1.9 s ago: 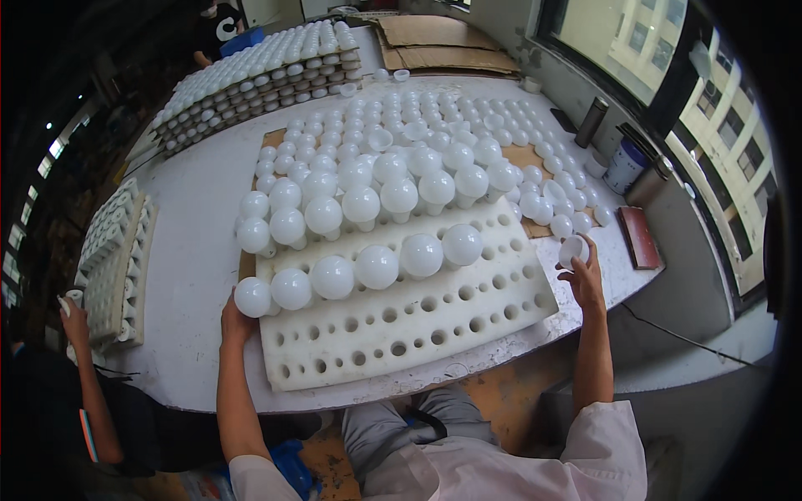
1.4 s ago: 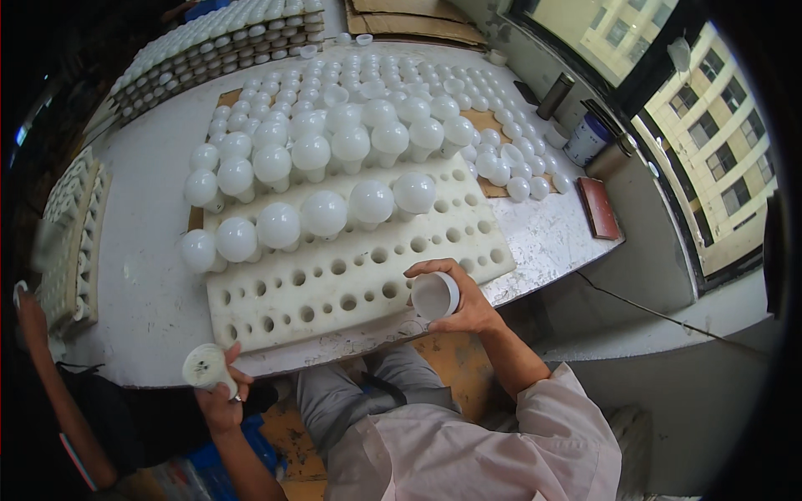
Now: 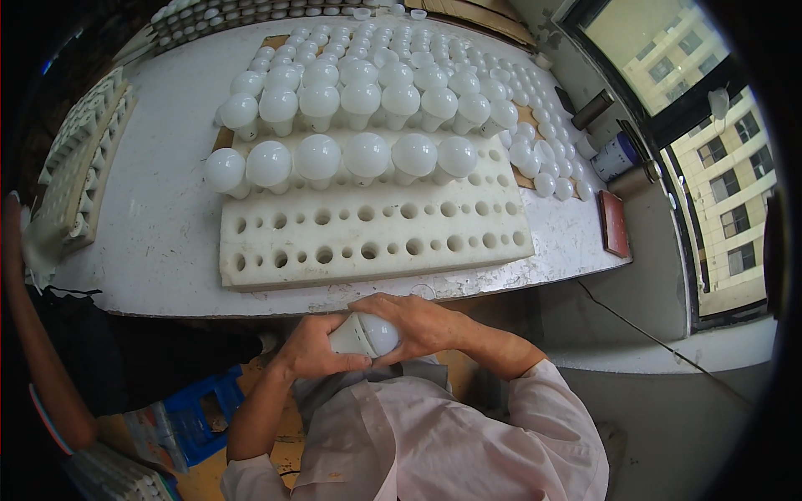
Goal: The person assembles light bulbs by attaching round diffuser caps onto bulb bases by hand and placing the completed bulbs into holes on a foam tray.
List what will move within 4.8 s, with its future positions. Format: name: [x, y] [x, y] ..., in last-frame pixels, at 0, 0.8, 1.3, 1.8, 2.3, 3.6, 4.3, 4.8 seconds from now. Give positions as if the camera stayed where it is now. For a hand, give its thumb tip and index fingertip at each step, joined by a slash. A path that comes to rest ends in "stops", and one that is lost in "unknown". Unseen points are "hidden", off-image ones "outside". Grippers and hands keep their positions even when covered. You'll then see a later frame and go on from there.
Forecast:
white diffuser cap: [380, 333] [380, 335] [381, 320] [448, 254] [495, 160] stops
white LED bulb base: [348, 337] [353, 335] [360, 330] [412, 278] hidden hidden hidden hidden
white diffuser cap: hidden hidden hidden hidden hidden [551, 232] [417, 283] [399, 306]
white LED bulb base: hidden hidden hidden hidden hidden [210, 207] [352, 317] [359, 319]
left hand: [366, 367]/[361, 333] [374, 346]/[361, 329] [377, 333]/[376, 332] [353, 294]/[383, 305] [337, 328]/[344, 318] [209, 225]/[195, 197] [355, 349]/[360, 310] [366, 346]/[367, 313]
right hand: [381, 363]/[355, 306] [370, 351]/[351, 317] [373, 343]/[361, 301] [423, 283]/[457, 220] [518, 171]/[540, 147] [540, 238]/[557, 212] [404, 324]/[408, 249] [390, 342]/[379, 280]

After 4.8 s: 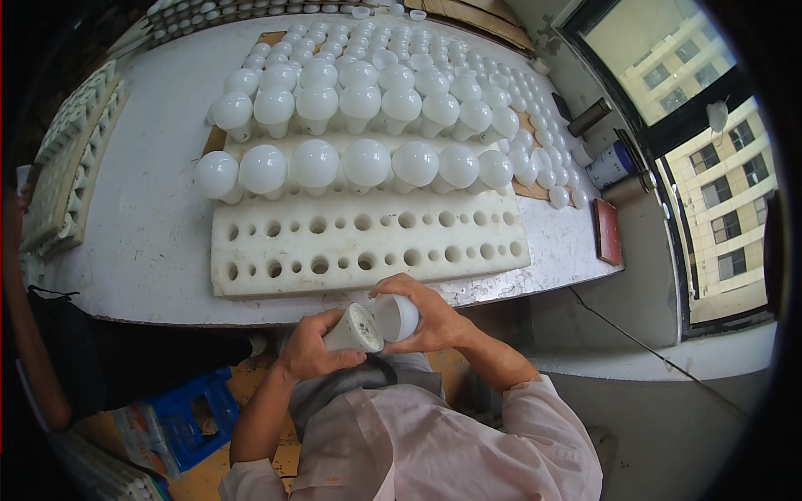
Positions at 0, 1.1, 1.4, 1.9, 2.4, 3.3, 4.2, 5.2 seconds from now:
white diffuser cap: [395, 317] [381, 346] [389, 359] [393, 324] [526, 170] stops
white LED bulb base: [355, 331] [353, 347] [357, 358] [363, 341] hidden hidden hidden hidden
white diffuser cap: hidden hidden hidden hidden hidden hidden [534, 179] [416, 305]
white LED bulb base: hidden hidden hidden hidden hidden [48, 186] [180, 213] [383, 318]
left hand: [363, 359]/[363, 324] [369, 365]/[368, 348] [374, 372]/[372, 358] [362, 335]/[380, 336] [362, 342]/[368, 323] [326, 345]/[325, 328] [181, 231]/[169, 207] [375, 351]/[378, 324]
right hand: [386, 353]/[376, 292] [378, 365]/[358, 317] [372, 371]/[359, 342] [381, 346]/[391, 293] [508, 180]/[524, 144] [516, 188]/[527, 160] [525, 181]/[539, 171] [409, 346]/[400, 281]

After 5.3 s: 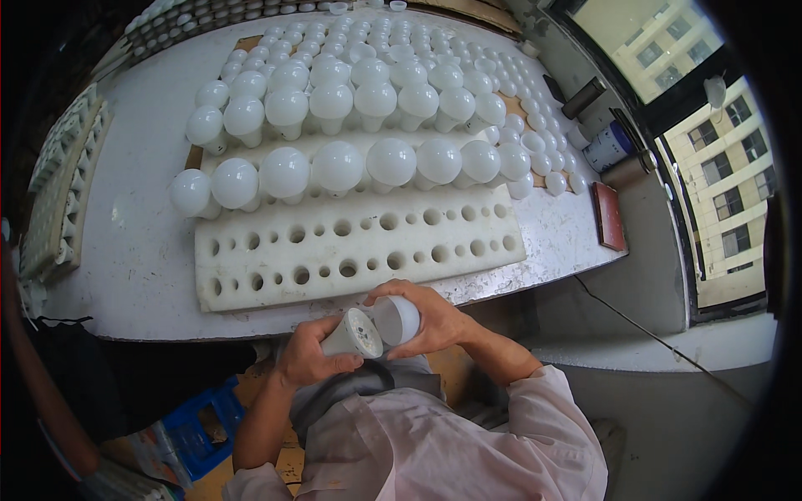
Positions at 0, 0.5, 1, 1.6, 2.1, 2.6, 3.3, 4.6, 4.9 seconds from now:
white diffuser cap: [396, 319] [377, 342] [382, 362] [339, 311] [181, 237] stops
white LED bulb base: [353, 336] [343, 346] [347, 365] [312, 338] [255, 290] [213, 248] stops
white diffuser cap: hidden hidden hidden hidden hidden hidden [520, 193] [543, 210] [526, 257]
white LED bulb base: hidden hidden hidden hidden hidden hidden hidden [246, 354] [378, 375]
left hand: [360, 361]/[363, 334] [363, 365]/[360, 345] [366, 377]/[365, 353] [300, 339]/[331, 325] [287, 359]/[292, 343] [179, 318]/[175, 306] [173, 295]/[158, 283] [244, 365]/[235, 321] [332, 377]/[334, 343]
right hand: [391, 358]/[372, 296] [378, 373]/[351, 313] [369, 375]/[353, 344] [331, 342]/[326, 288] [208, 262]/[174, 224] [517, 185]/[537, 166] [511, 198]/[522, 179] [524, 218]/[542, 197] [519, 277]/[526, 228]

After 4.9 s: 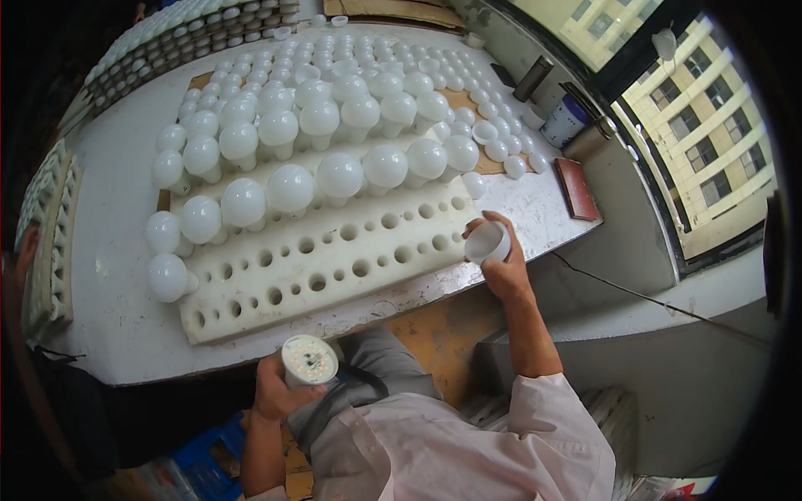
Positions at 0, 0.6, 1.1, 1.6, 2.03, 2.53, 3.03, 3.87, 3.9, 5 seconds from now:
white diffuser cap: [486, 242] [363, 349] [359, 367] [364, 374] [279, 276] [203, 263] stops
white LED bulb base: [308, 361] [252, 368] [255, 378] [244, 404] [199, 320] hidden hidden hidden hidden hidden
white diffuser cap: [474, 185] [474, 185] [474, 185] [474, 185] [474, 185] [474, 185] [463, 186] [489, 198] [489, 199] [490, 207]
left hand: [318, 389]/[316, 357] [341, 393]/[336, 354] [349, 394]/[339, 371] [355, 394]/[346, 377] [287, 366]/[296, 347] [256, 372]/[257, 361] [240, 363]/[242, 356] [182, 350]/[182, 339] [184, 347]/[184, 335] [156, 291]/[139, 266]
right hand: [482, 263]/[483, 214] [372, 378]/[335, 332] [369, 393]/[329, 345] [356, 393]/[334, 366] [283, 306]/[268, 251] [306, 266]/[299, 221] [457, 198]/[470, 170] [479, 198]/[496, 177] [478, 199]/[496, 177] [486, 206]/[503, 185]

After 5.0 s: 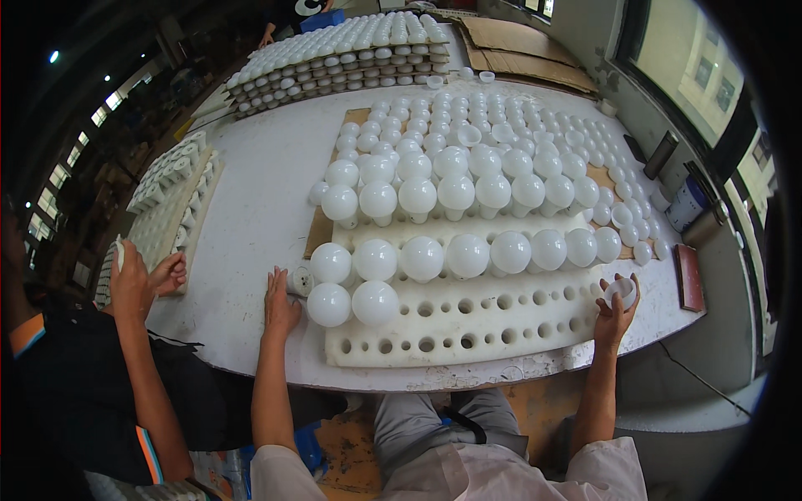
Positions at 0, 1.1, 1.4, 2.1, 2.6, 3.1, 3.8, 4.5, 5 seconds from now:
white diffuser cap: [619, 294] [480, 392] [472, 397] [467, 424] [441, 386] [338, 338] [324, 341] stops
white LED bulb base: [301, 281] [460, 414] [457, 414] [454, 429] [423, 421] hidden hidden hidden hidden
white diffuser cap: hidden hidden hidden hidden hidden hidden hidden [634, 233] [628, 256]
left hand: [291, 299]/[279, 273] [441, 425]/[446, 405] [442, 426]/[445, 406] [453, 434]/[453, 422] [418, 399]/[436, 399] [307, 378]/[312, 361] [270, 355]/[286, 327] [274, 348]/[281, 335] [281, 356]/[282, 342]
right hand: [617, 294]/[632, 275] [473, 424]/[463, 370] [466, 426]/[452, 378] [453, 436]/[445, 400] [433, 416]/[436, 368] [356, 362]/[325, 327] [642, 243]/[658, 235] [634, 236]/[641, 231] [622, 256]/[632, 245]

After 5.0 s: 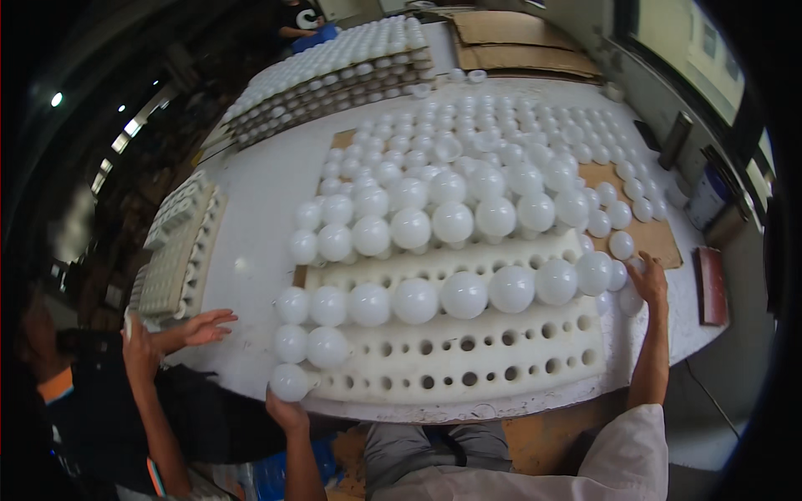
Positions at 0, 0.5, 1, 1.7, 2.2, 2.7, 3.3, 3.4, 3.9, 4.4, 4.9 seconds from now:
white diffuser cap: [637, 264] [669, 297] [553, 395] [455, 436] [452, 438] [443, 458] [444, 471] [444, 467] [403, 343] [372, 342] [372, 342]
white LED bulb base: hidden hidden [242, 399] [407, 452] [408, 452] [408, 462] [410, 473] [409, 470] [370, 370] hidden hidden
white diffuser cap: hidden [625, 301] [625, 301] [625, 301] [625, 301] [625, 301] [625, 301] [625, 301] [625, 301] [637, 293] [649, 286]
left hand: [271, 389]/[273, 376] [297, 317]/[285, 293] [253, 399]/[247, 380] [409, 479]/[417, 455] [411, 478]/[417, 452] [417, 483]/[422, 456] [424, 490]/[426, 466] [424, 487]/[426, 466] [395, 448]/[405, 429] [366, 445]/[373, 433] [339, 441]/[342, 431]
right hand: [629, 265]/[642, 250] [678, 307]/[673, 282] [530, 442]/[551, 360] [434, 472]/[429, 420] [432, 474]/[426, 424] [429, 481]/[412, 439] [423, 485]/[405, 468] [423, 482]/[404, 463] [386, 380]/[379, 343] [597, 319]/[619, 301] [644, 286]/[655, 275]

